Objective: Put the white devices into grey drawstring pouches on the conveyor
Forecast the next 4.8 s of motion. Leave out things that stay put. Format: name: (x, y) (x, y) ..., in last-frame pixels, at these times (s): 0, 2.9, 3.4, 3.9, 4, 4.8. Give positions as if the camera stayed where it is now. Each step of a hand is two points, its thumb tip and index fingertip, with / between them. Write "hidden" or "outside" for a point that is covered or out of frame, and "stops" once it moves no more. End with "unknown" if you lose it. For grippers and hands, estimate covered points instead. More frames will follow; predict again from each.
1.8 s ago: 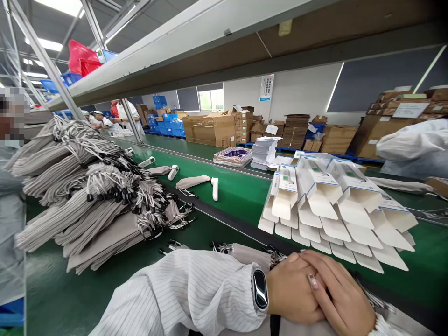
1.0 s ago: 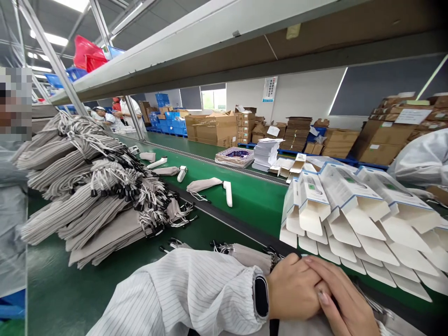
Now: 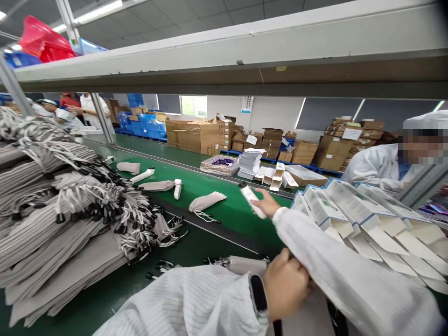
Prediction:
white handheld device: (178, 189) (178, 189) (232, 203) (423, 237) hidden hidden
grey drawstring pouch: (308, 315) outside stops
grey drawstring pouch: (206, 201) (256, 228) (296, 236) (372, 252) stops
left hand: (309, 289)/(304, 279) (303, 277)/(306, 275) (300, 286)/(299, 287) (338, 295)/(322, 290) (344, 283)/(325, 282) (330, 244)/(322, 251)
right hand: (253, 200)/(255, 190) (243, 216)/(242, 215) (244, 210)/(243, 202) (339, 223)/(349, 200) (351, 230)/(360, 204) (339, 234)/(321, 259)

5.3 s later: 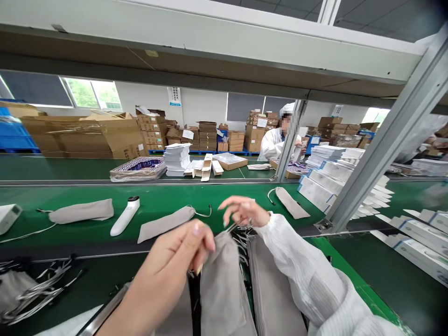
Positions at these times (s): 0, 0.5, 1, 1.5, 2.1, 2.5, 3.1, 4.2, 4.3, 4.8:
white handheld device: (125, 216) (125, 216) (125, 216) (149, 217) (223, 198) (240, 205) hidden hidden hidden hidden
grey drawstring pouch: (224, 285) (229, 212) (283, 209) stops
grey drawstring pouch: hidden (224, 303) (224, 303) (220, 294) (214, 282) (216, 277) (204, 282) (233, 204) (230, 205) (206, 206)
grey drawstring pouch: (166, 224) (166, 224) (162, 230) (213, 224) (264, 217) stops
left hand: (203, 234)/(210, 261) (222, 255)/(222, 247) (205, 259)/(218, 249) (207, 279)/(216, 267) (224, 242)/(213, 247) (231, 237)/(223, 242) (215, 216)/(208, 230) (212, 269)/(220, 263) (210, 265)/(218, 261) (213, 264)/(217, 265)
right hand: (234, 215)/(219, 215) (239, 200)/(247, 191) (198, 219)/(194, 214) (158, 209)/(166, 196) (240, 178)/(246, 171) (245, 194)/(251, 183) (220, 216)/(210, 239) (236, 214)/(241, 210) (237, 215)/(242, 211) (152, 222)/(151, 220)

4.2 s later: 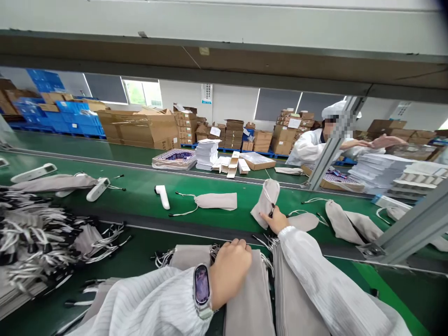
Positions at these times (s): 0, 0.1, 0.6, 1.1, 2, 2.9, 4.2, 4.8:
white handheld device: (162, 196) (162, 196) (162, 196) (183, 190) hidden hidden hidden hidden
grey drawstring pouch: (265, 203) (261, 204) (249, 200) (249, 200) (249, 200) (249, 200) hidden hidden
grey drawstring pouch: (251, 301) (251, 301) (251, 301) (247, 294) (242, 307) (221, 298) (277, 205) (345, 222)
left hand: (240, 263)/(248, 259) (239, 259)/(246, 257) (241, 258)/(245, 260) (258, 263)/(252, 261) (259, 230)/(257, 237) (252, 216)/(248, 226) (271, 264)/(280, 249) (241, 257)/(241, 255)
right hand: (263, 214)/(269, 211) (264, 216)/(269, 212) (187, 207)/(185, 204) (204, 197)/(203, 190) (258, 215)/(250, 230) (262, 210)/(246, 218) (294, 197)/(293, 190) (254, 225)/(248, 211)

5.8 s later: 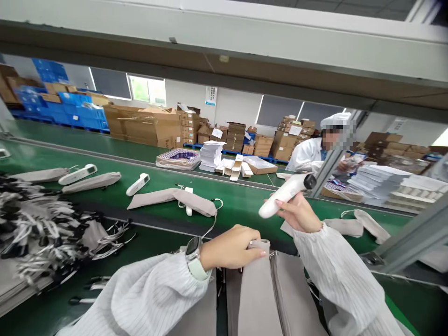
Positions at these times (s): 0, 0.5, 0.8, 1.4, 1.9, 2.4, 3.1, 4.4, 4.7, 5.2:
white handheld device: (189, 201) (189, 201) (189, 201) (189, 201) (189, 201) (189, 201) (276, 202) hidden hidden hidden
grey drawstring pouch: (258, 294) (259, 276) (262, 273) (305, 289) (290, 218) (371, 227) stops
grey drawstring pouch: hidden hidden hidden hidden (250, 294) (250, 294) (265, 284) (264, 271) (309, 198) (318, 219)
grey drawstring pouch: (195, 202) (195, 202) (195, 202) (195, 202) (195, 202) (274, 203) hidden (343, 213) stops
left hand: (268, 254)/(255, 253) (261, 220)/(261, 227) (260, 218)/(260, 227) (267, 219)/(270, 239) (242, 265)/(248, 262) (237, 257)/(243, 259) (270, 241)/(262, 247) (253, 205)/(260, 222) (262, 275)/(262, 263) (239, 253)/(246, 247)
right hand: (279, 201)/(285, 180) (271, 206)/(257, 216) (262, 212)/(249, 238) (268, 267)/(247, 240) (276, 212)/(285, 193) (264, 215)/(265, 209) (278, 203)/(281, 182) (262, 244)/(243, 232) (299, 192)/(317, 184) (261, 210)/(261, 199)

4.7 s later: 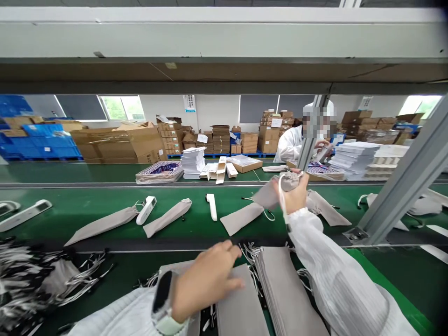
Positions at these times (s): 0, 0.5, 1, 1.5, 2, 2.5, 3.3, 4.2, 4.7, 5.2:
white handheld device: (211, 206) (211, 206) (226, 201) (241, 195) hidden hidden hidden hidden hidden hidden
white handheld device: (146, 210) (146, 210) (146, 210) (146, 210) (146, 210) (146, 210) (146, 210) (225, 200) (237, 198) hidden
grey drawstring pouch: (274, 189) (282, 209) (282, 209) (282, 209) (282, 209) (282, 209) (282, 209) hidden hidden hidden
grey drawstring pouch: (239, 306) (239, 306) (230, 277) (237, 265) (220, 268) (252, 267) (276, 210) (288, 211) stops
left hand: (242, 279)/(241, 266) (224, 258)/(231, 251) (232, 258)/(228, 260) (240, 230)/(236, 240) (234, 222)/(232, 234) (237, 248)/(225, 280) unknown
right hand: (272, 184)/(288, 173) (244, 208)/(243, 197) (234, 203)/(237, 192) (246, 201)/(252, 182) (235, 219)/(243, 244) (269, 192)/(262, 201) (273, 203)/(280, 200) (240, 204)/(243, 195) (253, 195)/(260, 178) (235, 213)/(230, 235)

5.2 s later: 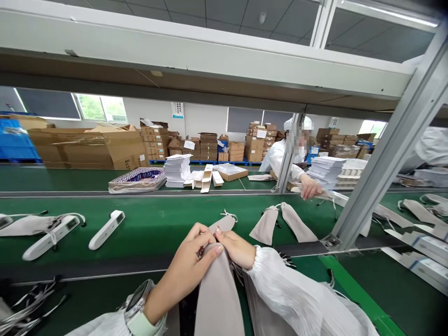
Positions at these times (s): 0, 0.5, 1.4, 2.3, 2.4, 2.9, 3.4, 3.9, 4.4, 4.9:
white handheld device: (107, 230) (107, 230) (107, 230) (128, 238) (140, 232) hidden hidden hidden hidden hidden
white handheld device: (51, 237) (51, 237) (51, 237) (51, 237) (51, 237) (51, 237) (51, 237) (51, 237) (51, 237) (140, 243)
grey drawstring pouch: (218, 294) (212, 294) (283, 215) hidden hidden hidden hidden hidden hidden hidden
grey drawstring pouch: hidden hidden (215, 302) (206, 311) (210, 309) (223, 298) (243, 302) (224, 258) (244, 219) (257, 231)
left hand: (220, 245)/(217, 256) (216, 247)/(207, 258) (216, 281)/(221, 274) (218, 285)/(218, 274) (219, 277)/(218, 276) (219, 250)/(219, 258) (217, 254)/(211, 269) (209, 242)/(217, 239) (213, 287)/(215, 273) (208, 286)/(213, 282)
right hand: (217, 228)/(212, 252) (227, 226)/(221, 237) (280, 207)/(290, 200) (175, 225)/(179, 217) (191, 221)/(199, 206) (225, 222)/(225, 214) (244, 211)/(244, 211) (231, 231)/(234, 213) (235, 224)/(235, 213) (203, 230)/(197, 219)

